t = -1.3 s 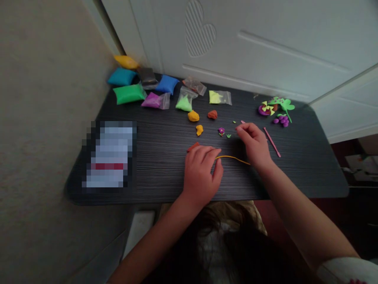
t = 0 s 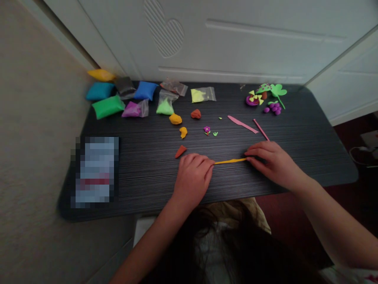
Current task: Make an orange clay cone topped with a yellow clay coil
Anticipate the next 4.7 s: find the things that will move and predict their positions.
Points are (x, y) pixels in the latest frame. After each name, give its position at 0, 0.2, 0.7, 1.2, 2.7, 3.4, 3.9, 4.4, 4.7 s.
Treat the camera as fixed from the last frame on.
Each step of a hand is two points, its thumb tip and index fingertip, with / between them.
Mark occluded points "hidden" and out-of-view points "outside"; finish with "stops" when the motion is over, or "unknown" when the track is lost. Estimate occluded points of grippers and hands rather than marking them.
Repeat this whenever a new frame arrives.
left hand: (212, 166)/(215, 165) (212, 166)/(215, 165) (209, 165)/(213, 161) (186, 169)/(191, 161) (183, 175)/(187, 168) (190, 172)/(196, 166) (195, 170)/(202, 164) (192, 173)/(199, 168) (197, 170)/(203, 164)
right hand: (249, 161)/(244, 157) (238, 165)/(234, 161) (233, 147)/(230, 145) (196, 132)/(196, 134) (180, 140)/(181, 138) (202, 131)/(201, 128) (228, 125)/(226, 122) (242, 119)/(244, 110) (239, 125)/(236, 127)

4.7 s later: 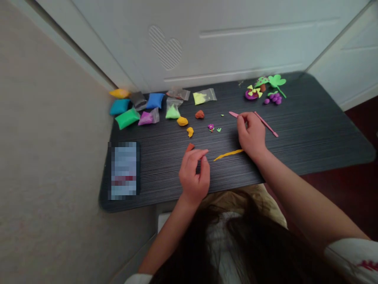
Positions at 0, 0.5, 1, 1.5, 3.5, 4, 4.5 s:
yellow clay strip: (232, 153) (242, 149) (244, 144) (233, 150) hidden hidden outside
orange clay cone: (190, 147) (190, 147) (190, 147) (190, 147) (240, 26) (247, 24) (249, 23)
left hand: (204, 161)/(208, 155) (221, 160)/(222, 152) (223, 159)/(225, 158) (223, 159)/(227, 153) (246, 5)/outside (250, 7)/outside (252, 7)/outside
right hand: (238, 120)/(236, 122) (260, 144)/(255, 138) (259, 150)/(257, 150) (234, 158)/(226, 154) unknown

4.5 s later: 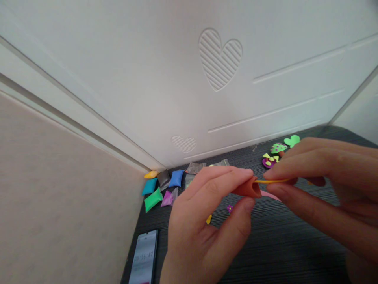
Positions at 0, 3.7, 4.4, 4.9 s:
yellow clay strip: (273, 181) hidden hidden (282, 178)
orange clay cone: (247, 189) (257, 193) (259, 192) (262, 186)
left hand: (246, 202)/(263, 176) (261, 201)/(268, 180) (259, 201)/(271, 179) (254, 205)/(275, 181)

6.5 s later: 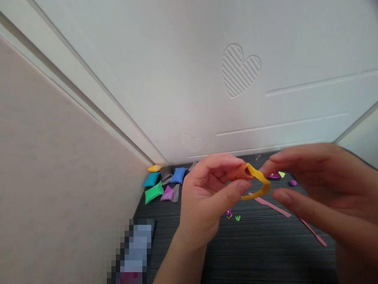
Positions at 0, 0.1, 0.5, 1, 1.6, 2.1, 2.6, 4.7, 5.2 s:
yellow clay strip: (264, 182) (260, 178) (252, 178) (258, 173) (263, 168) (264, 167) (270, 167) (283, 183) (277, 180)
orange clay cone: (240, 172) (239, 172) (235, 172) (232, 171) (241, 171) (249, 171) (259, 170) hidden hidden
left hand: (251, 185)/(244, 165) (250, 186)/(242, 165) (242, 180)/(237, 167) (244, 182)/(234, 160) (252, 182)/(248, 163) (254, 183)/(257, 166) (255, 184)/(262, 167) unknown

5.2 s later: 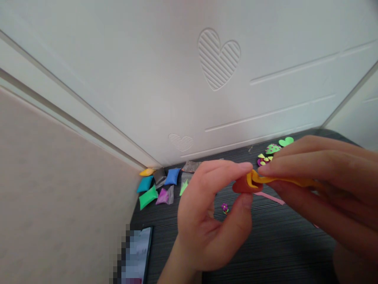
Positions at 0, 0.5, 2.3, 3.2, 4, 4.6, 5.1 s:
yellow clay strip: (258, 179) (255, 180) (257, 171) (256, 173) (255, 173) stops
orange clay cone: hidden (246, 187) hidden hidden (242, 179) stops
right hand: (275, 188)/(258, 176) (281, 186)/(256, 181) (272, 186)/(265, 175) (268, 188)/(265, 180) (270, 188)/(263, 178) (272, 190)/(264, 174) (273, 189)/(261, 182)

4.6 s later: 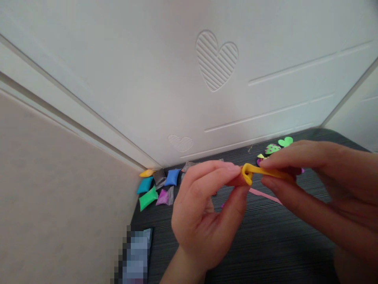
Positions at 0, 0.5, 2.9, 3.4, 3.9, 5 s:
yellow clay strip: (250, 171) (250, 173) hidden hidden (254, 169) (258, 177)
orange clay cone: (237, 180) (240, 180) hidden hidden (232, 175) (244, 182)
right hand: (269, 189)/(261, 173) (270, 188)/(258, 182) unknown

